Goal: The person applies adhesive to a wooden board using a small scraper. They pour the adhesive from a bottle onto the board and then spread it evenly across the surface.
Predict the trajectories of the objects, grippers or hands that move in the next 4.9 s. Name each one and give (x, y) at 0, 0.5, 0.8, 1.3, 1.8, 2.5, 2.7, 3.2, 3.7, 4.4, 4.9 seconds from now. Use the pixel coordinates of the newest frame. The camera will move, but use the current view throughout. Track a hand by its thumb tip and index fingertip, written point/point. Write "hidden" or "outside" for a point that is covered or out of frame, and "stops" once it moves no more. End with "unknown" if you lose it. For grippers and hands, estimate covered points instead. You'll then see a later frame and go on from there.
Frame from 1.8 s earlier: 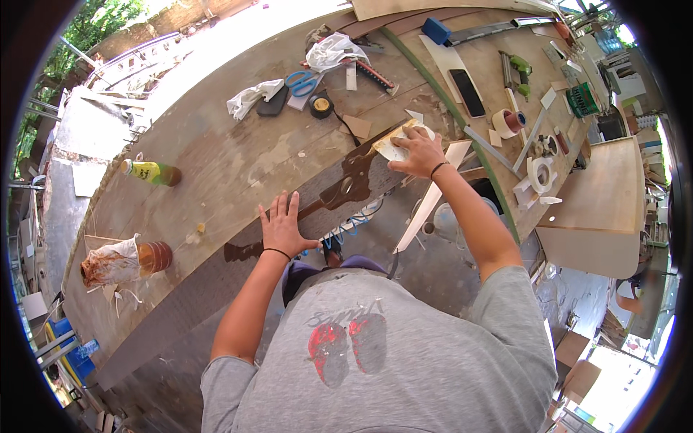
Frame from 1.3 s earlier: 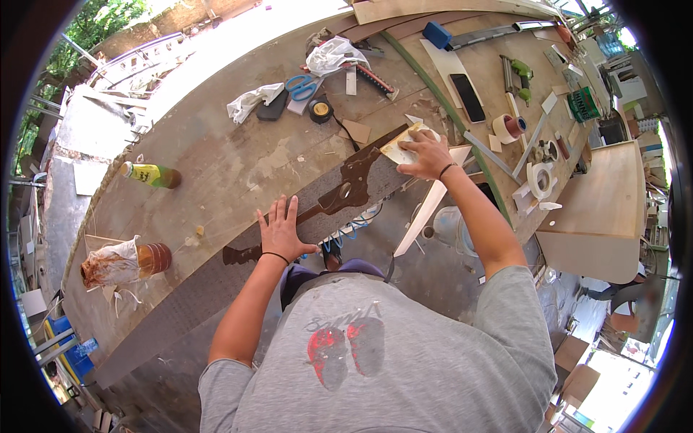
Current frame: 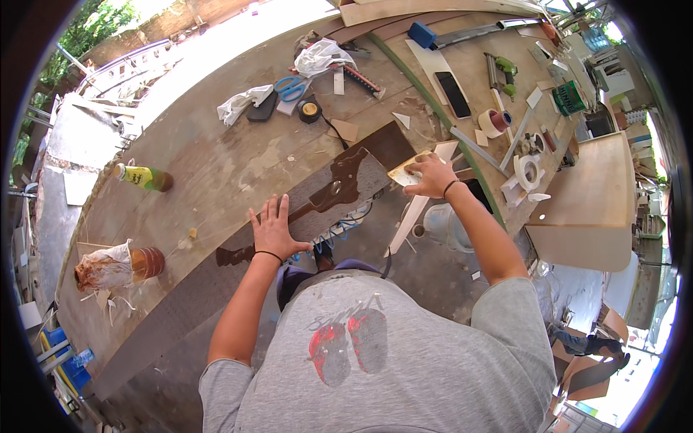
small white glue-stained scraper: (414, 170) (398, 147) (391, 151) (394, 146) (408, 182) (357, 163) (358, 166) (386, 186) (335, 185) (335, 180) (335, 178)
right hand: (407, 192)/(407, 172) (392, 173)/(390, 146) (393, 184)/(385, 157) (393, 170)/(388, 149) (400, 208)/(403, 184) (345, 190)/(349, 164) (345, 191)/(349, 164) (373, 210)/(379, 187) (323, 216)/(327, 184) (323, 209)/(328, 181) (321, 206)/(328, 176)

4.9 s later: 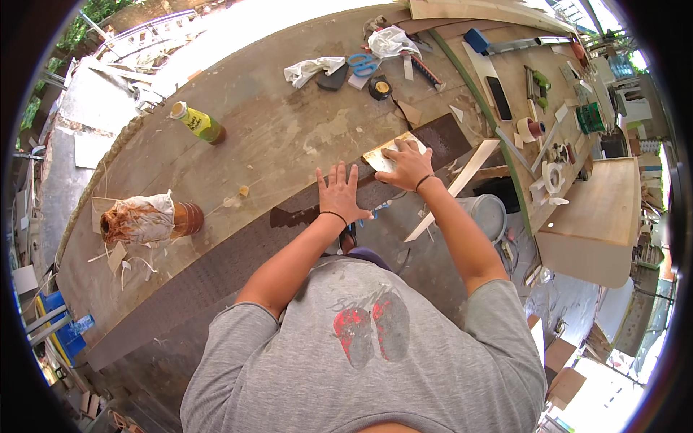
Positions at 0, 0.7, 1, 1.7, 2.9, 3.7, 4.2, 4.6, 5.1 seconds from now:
small white glue-stained scraper: (394, 155) (399, 156) (412, 176) (393, 188) (363, 172) (369, 171) (359, 176) (355, 178) (372, 181)
right hand: (379, 179)/(386, 152) (388, 180)/(391, 155) (398, 199)/(404, 176) (381, 210)/(389, 182) (349, 197)/(356, 170) (354, 198)/(361, 171) (342, 201)/(352, 174) (337, 201)/(347, 175) (357, 206)/(363, 182)

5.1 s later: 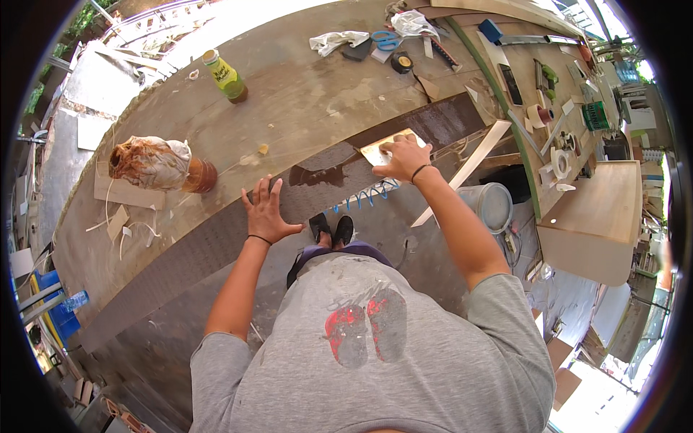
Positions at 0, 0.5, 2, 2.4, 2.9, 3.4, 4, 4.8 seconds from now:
small white glue-stained scraper: (392, 149) (406, 177) (349, 162) (361, 167) (354, 192) (314, 186) (312, 177) (336, 193)
left hand: (300, 227)/(279, 180) (297, 222)/(278, 178) (310, 223)/(291, 180) (310, 223)/(291, 180) (304, 236)/(282, 181) (290, 237)/(275, 187) stops
right hand: (377, 172)/(383, 151) (392, 202)/(398, 178) (331, 189)/(340, 161) (345, 195)/(353, 169) (337, 221)/(348, 193) (294, 212)/(305, 183) (294, 205)/(305, 175) (321, 221)/(332, 196)

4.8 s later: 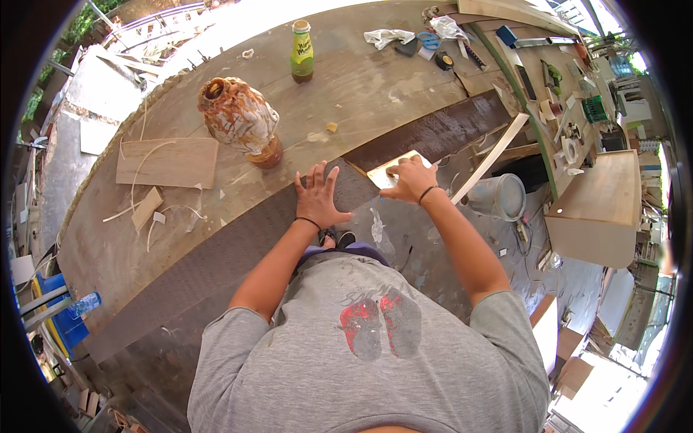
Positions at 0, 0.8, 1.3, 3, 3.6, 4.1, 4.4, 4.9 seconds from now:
small white glue-stained scraper: (397, 172) (349, 189) (350, 186) (383, 226) (302, 202) (300, 198) (299, 198) (331, 214)
left hand: (348, 215)/(334, 168) (304, 240)/(273, 190) (307, 241)/(284, 194) (310, 243)/(288, 194) (284, 258)/(264, 208) stops
right hand: (386, 198)/(391, 176) (338, 217)/(342, 187) (330, 214)/(340, 185) (368, 244)/(378, 223) (289, 234)/(295, 203) (284, 227)/(293, 198) (283, 227)/(293, 197) (316, 242)/(326, 219)

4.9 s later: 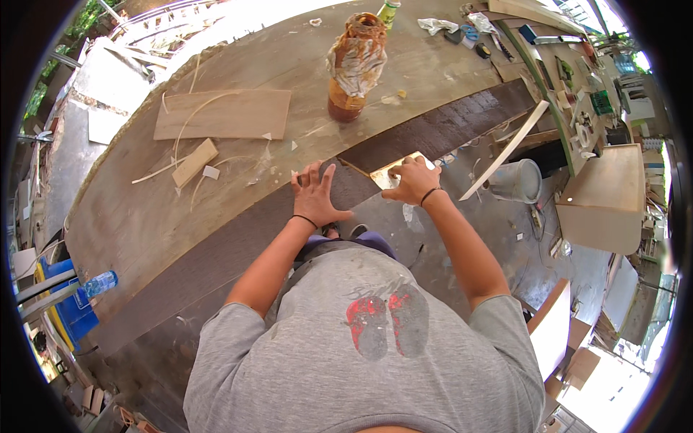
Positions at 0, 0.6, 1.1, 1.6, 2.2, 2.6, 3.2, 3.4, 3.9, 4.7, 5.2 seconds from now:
small white glue-stained scraper: (400, 172) (375, 189) (335, 177) (336, 177) (338, 178) (340, 175) (388, 210) (341, 205) (305, 201) stops
left hand: (346, 214)/(330, 165) (301, 240)/(274, 185) (300, 240)/(276, 188) (307, 240)/(281, 193) (308, 240)/(285, 195) (308, 242)/(285, 195) (309, 241)/(284, 192) (301, 249)/(275, 197) (293, 250)/(270, 205) stops
right hand: (387, 197)/(392, 179) (365, 214)/(370, 186) (316, 208)/(324, 177) (320, 203)/(328, 176) (323, 205)/(332, 177) (327, 203)/(335, 178) (370, 238)/(381, 214) (325, 236)/(335, 206) (287, 230)/(297, 201) (286, 223)/(294, 196) (287, 222)/(297, 195)

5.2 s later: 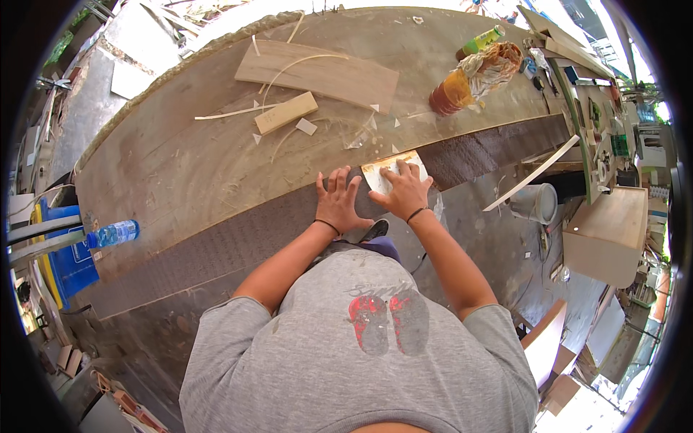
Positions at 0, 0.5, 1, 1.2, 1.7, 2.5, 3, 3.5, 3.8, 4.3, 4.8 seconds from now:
small white glue-stained scraper: (394, 173) (406, 173) (418, 211) (425, 216) (407, 203) (362, 194) (358, 187) (361, 184) (362, 185) (406, 219) (325, 206)
left hand: (369, 223)/(357, 178) (365, 222)/(353, 177) (363, 221)/(348, 167) (334, 232)/(318, 173) (309, 247)/(297, 191) (310, 245)/(302, 196) (311, 244)/(302, 197) (310, 245)/(302, 198) (309, 245)/(301, 198) (311, 244)/(302, 197) (294, 261)/(281, 205)
right hand: (372, 195)/(384, 170) (388, 197)/(397, 176) (418, 230)/(422, 212) (430, 225)/(420, 202) (426, 209)/(401, 188) (340, 219)/(352, 191) (338, 212)/(349, 184) (339, 209)/(350, 181) (342, 212)/(352, 185) (386, 245)/(399, 227) (304, 233)/(317, 202)

